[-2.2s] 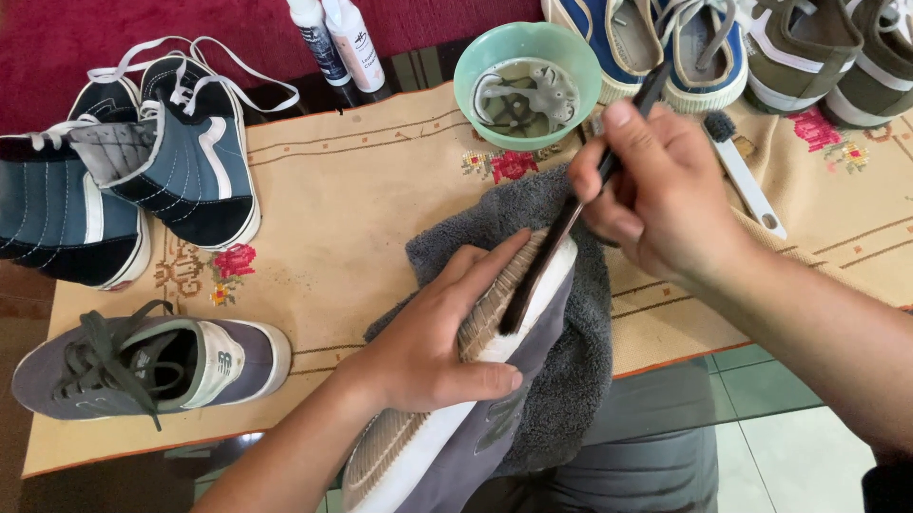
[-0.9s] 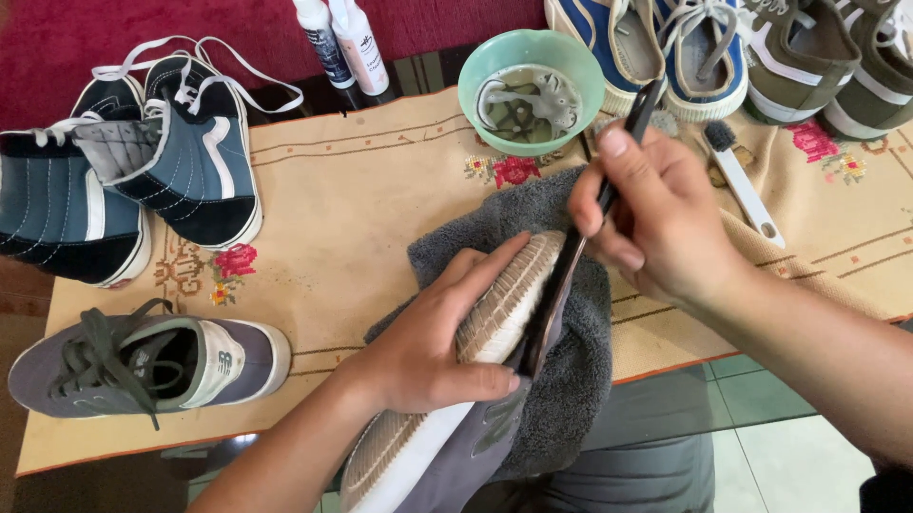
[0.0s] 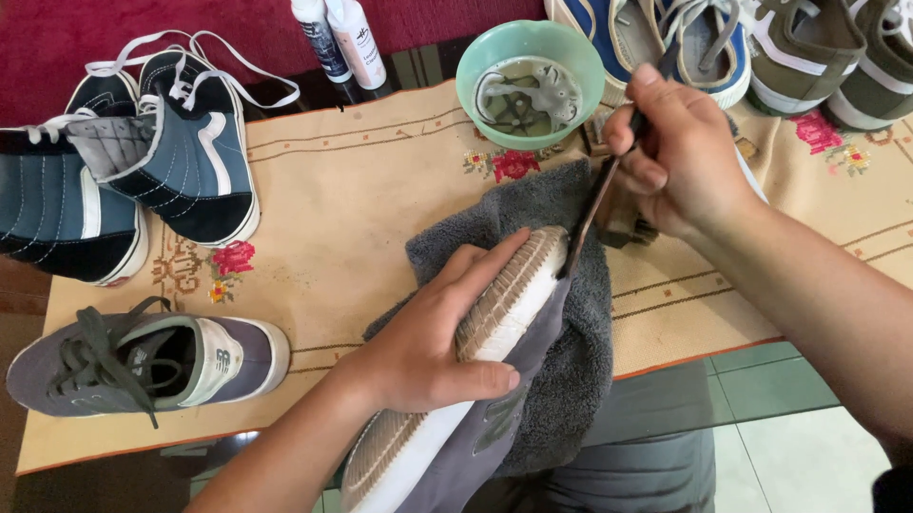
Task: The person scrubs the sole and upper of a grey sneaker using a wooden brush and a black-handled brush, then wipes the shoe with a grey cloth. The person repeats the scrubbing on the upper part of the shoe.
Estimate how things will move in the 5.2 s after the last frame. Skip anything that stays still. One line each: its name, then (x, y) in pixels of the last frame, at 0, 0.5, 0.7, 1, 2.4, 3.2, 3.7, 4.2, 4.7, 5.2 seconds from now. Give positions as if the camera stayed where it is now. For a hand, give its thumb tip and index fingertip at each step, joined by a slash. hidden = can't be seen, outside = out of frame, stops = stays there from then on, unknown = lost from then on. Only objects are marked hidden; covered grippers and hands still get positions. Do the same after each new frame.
long black-handled brush: (611, 168) (599, 186) (602, 185) (587, 214) (587, 215) (620, 169) (590, 204) (591, 200) (614, 189) (583, 224)
left hand: (515, 372)/(522, 227) (521, 378)/(524, 230) (520, 379)/(524, 229) (522, 377)/(523, 229) (521, 379)/(522, 227) (520, 372)/(518, 224) (515, 365)/(510, 220) stops
right hand: (642, 66)/(626, 118) (623, 91)/(605, 158) (629, 90)/(599, 171) (614, 123)/(584, 213) (613, 127)/(584, 212) (670, 72)/(625, 156) (632, 115)/(597, 198) (635, 116)/(593, 199) (666, 101)/(614, 179) (612, 149)/(619, 184)

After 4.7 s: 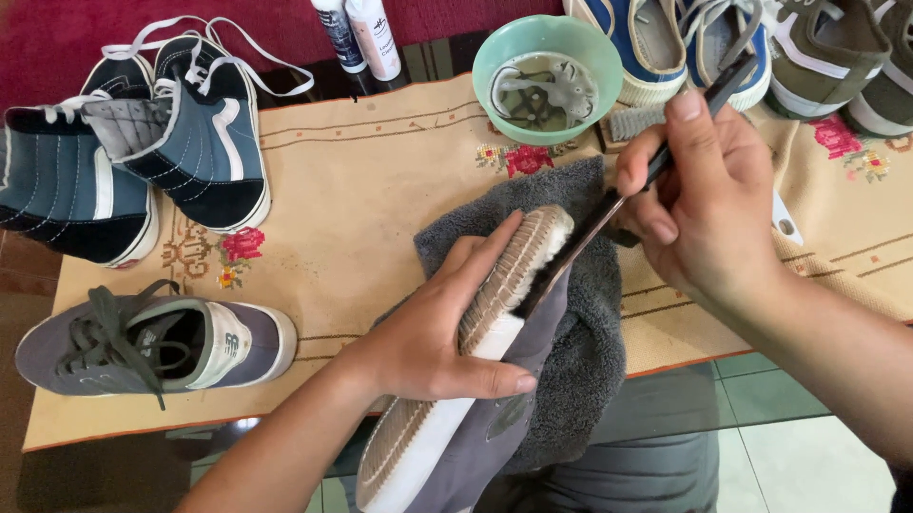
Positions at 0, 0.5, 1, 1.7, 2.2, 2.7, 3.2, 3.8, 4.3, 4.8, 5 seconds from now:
grey sneaker without laces: (468, 370) (466, 369) (466, 370) (459, 371) (467, 348) (475, 355) stops
long black-handled brush: (632, 185) (599, 220) (623, 204) (612, 212) (533, 263) (574, 243) (570, 253) (560, 253) (552, 256) (544, 292) (568, 264)
left hand: (527, 378)/(514, 209) (528, 375)/(517, 214) (529, 375)/(516, 215) (524, 371)/(514, 211) (521, 326)/(461, 189) (530, 342)/(497, 200) (528, 343)/(503, 193) (533, 346)/(511, 199) (539, 351)/(521, 203) (535, 351)/(514, 205) (538, 348)/(511, 205)
right hand: (691, 96)/(632, 175) (633, 143)/(638, 180) (653, 110)/(653, 155) (662, 109)/(628, 127) (606, 293)/(573, 265) (595, 268)/(640, 271) (581, 275)/(631, 281) (570, 272)/(611, 292) (561, 272)/(595, 289) (562, 309)/(601, 325) (571, 287)/(615, 308)

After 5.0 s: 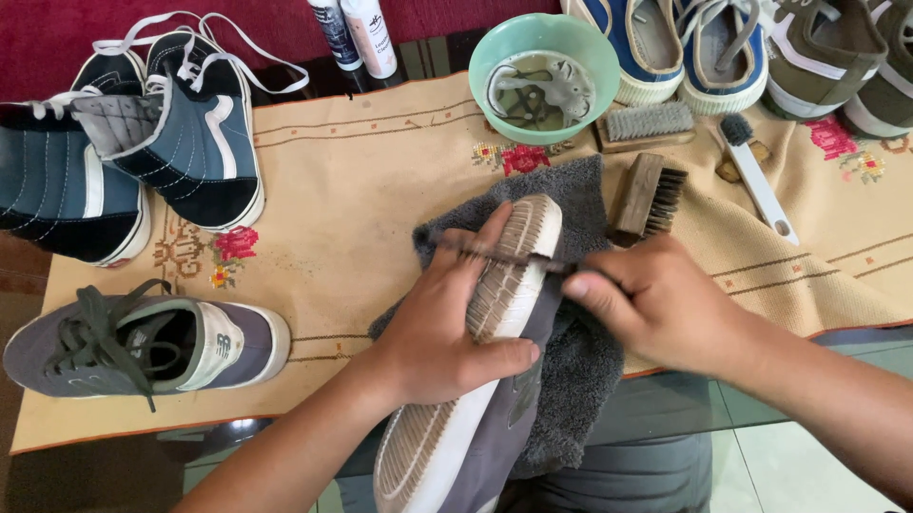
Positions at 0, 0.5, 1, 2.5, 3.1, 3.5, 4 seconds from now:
grey sneaker without laces: (471, 362) (472, 361) (466, 361) (458, 356) (433, 361) stops
long black-handled brush: (564, 266) (562, 272) (582, 244) hidden (801, 239) stops
grey cloth: (553, 313) (553, 313) (553, 313) (553, 313) (547, 319) (535, 354) (528, 352)
left hand: (534, 351)/(507, 206) (527, 351)/(504, 203) (528, 350)/(503, 203) (511, 345)/(463, 179) (499, 340)/(447, 179) (493, 331)/(431, 186) (502, 378)/(429, 178)
right hand: (566, 289)/(610, 310) (573, 290)/(618, 297) (584, 263)/(635, 283) (616, 193)/(621, 170) (511, 197)/(506, 190) (491, 290)/(477, 264) (481, 341)/(465, 324)

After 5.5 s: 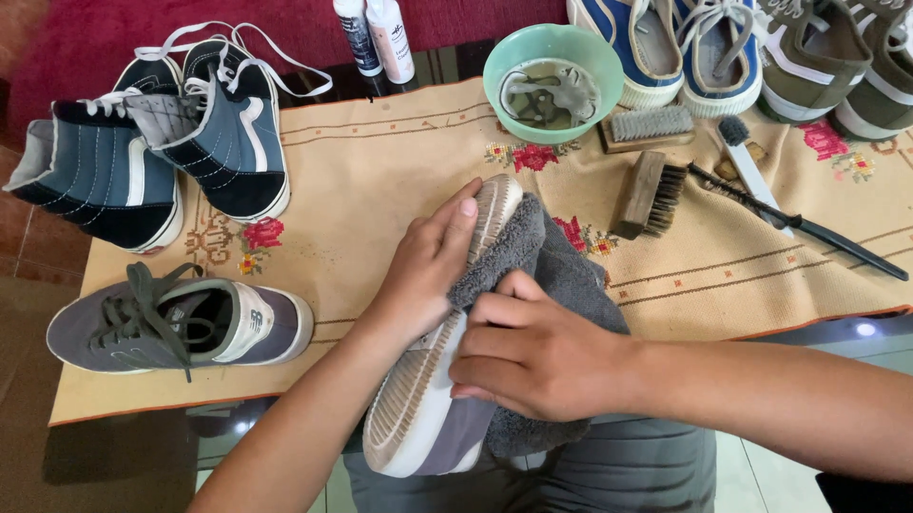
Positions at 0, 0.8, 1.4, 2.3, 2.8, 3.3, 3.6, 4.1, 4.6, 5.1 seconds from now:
grey sneaker without laces: (448, 331) (449, 333) (445, 318) (453, 310) (403, 218) (455, 186) (457, 200) (453, 236) (445, 219) (443, 235)
grey cloth: (549, 306) (549, 340) (551, 323) (556, 302) (538, 315) (544, 338) (544, 338) (544, 338) (516, 335) (523, 336)
left hand: (469, 202)/(482, 182) (465, 216)/(475, 179) (470, 205)/(467, 136) (482, 273)/(460, 161) (472, 332)/(277, 65) (498, 220)/(518, 230) (510, 242)/(531, 207) (485, 303)/(532, 176) (573, 347)/(549, 286) (612, 348)/(551, 336)
right hand: (450, 388)/(456, 367) (483, 257)/(488, 253) (536, 171)/(545, 176) (562, 188)/(587, 131) (554, 200)/(559, 156) (594, 182)/(526, 167) (578, 165)/(513, 181) (578, 279)/(510, 185) (567, 237)/(519, 190) (573, 227)/(525, 190)

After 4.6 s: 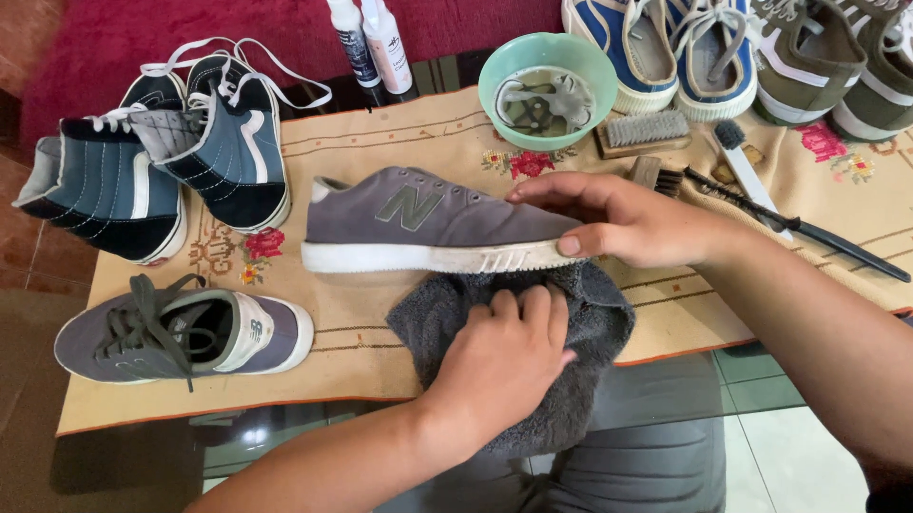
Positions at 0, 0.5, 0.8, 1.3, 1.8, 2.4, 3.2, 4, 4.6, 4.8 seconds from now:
grey sneaker without laces: (439, 228) (438, 243) (447, 277) (438, 277) (479, 301) (435, 256) (461, 283) (465, 317) (455, 317) (452, 318)
grey cloth: (514, 342) (518, 344) (528, 345) (528, 345) (551, 335) (545, 308) (530, 298) stops
wooden brush with dark bristles: (653, 182) (653, 182) (653, 182) (653, 182) (653, 182) (653, 182) (653, 182) (640, 206) (559, 80) (549, 82)
left hand: (570, 353)/(545, 293) (606, 354)/(545, 344) (447, 240)/(407, 178) (467, 285)/(415, 246) (496, 253)/(481, 269) (426, 218)/(399, 239) (463, 229)/(457, 247) (458, 253)/(469, 187) (486, 284)/(503, 173) (480, 281)/(495, 166)
right hand: (560, 244)/(512, 198) (567, 234)/(519, 198) (575, 252)/(518, 207) (575, 200)/(543, 150) (577, 239)/(568, 224) (521, 273)/(478, 233) (530, 275)/(518, 247) (619, 250)/(627, 184) (548, 113)/(558, 38) (534, 119)/(542, 59)

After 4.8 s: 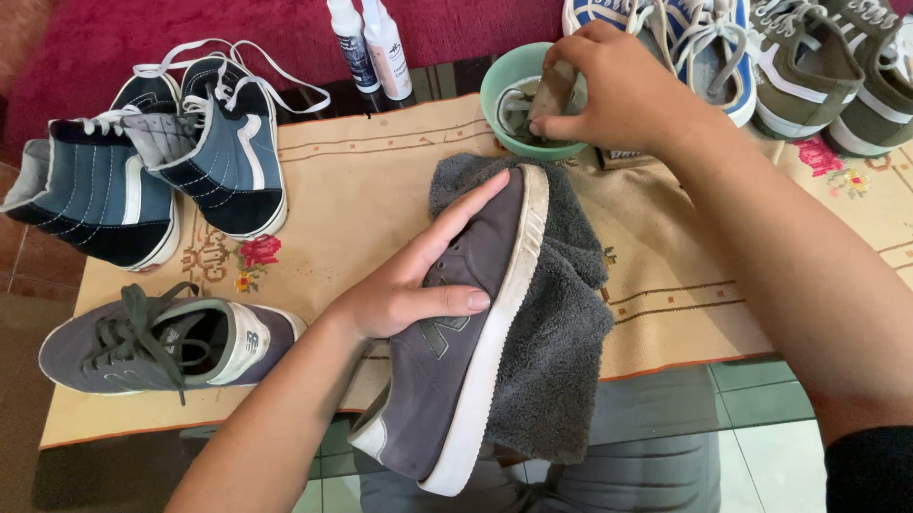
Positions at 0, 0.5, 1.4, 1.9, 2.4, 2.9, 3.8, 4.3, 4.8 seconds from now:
wooden brush with dark bristles: (553, 94) (572, 52) (564, 205) (548, 263) (568, 177) (547, 239) (547, 280) (572, 176) (552, 245)
right hand: (537, 130)/(545, 69) (562, 83)/(592, 5) (552, 286)/(543, 209) (560, 355)/(517, 289) (556, 230)/(548, 174) (540, 321)/(517, 252) (541, 362)/(508, 312) (564, 226)/(556, 181) (539, 331)/(522, 279)

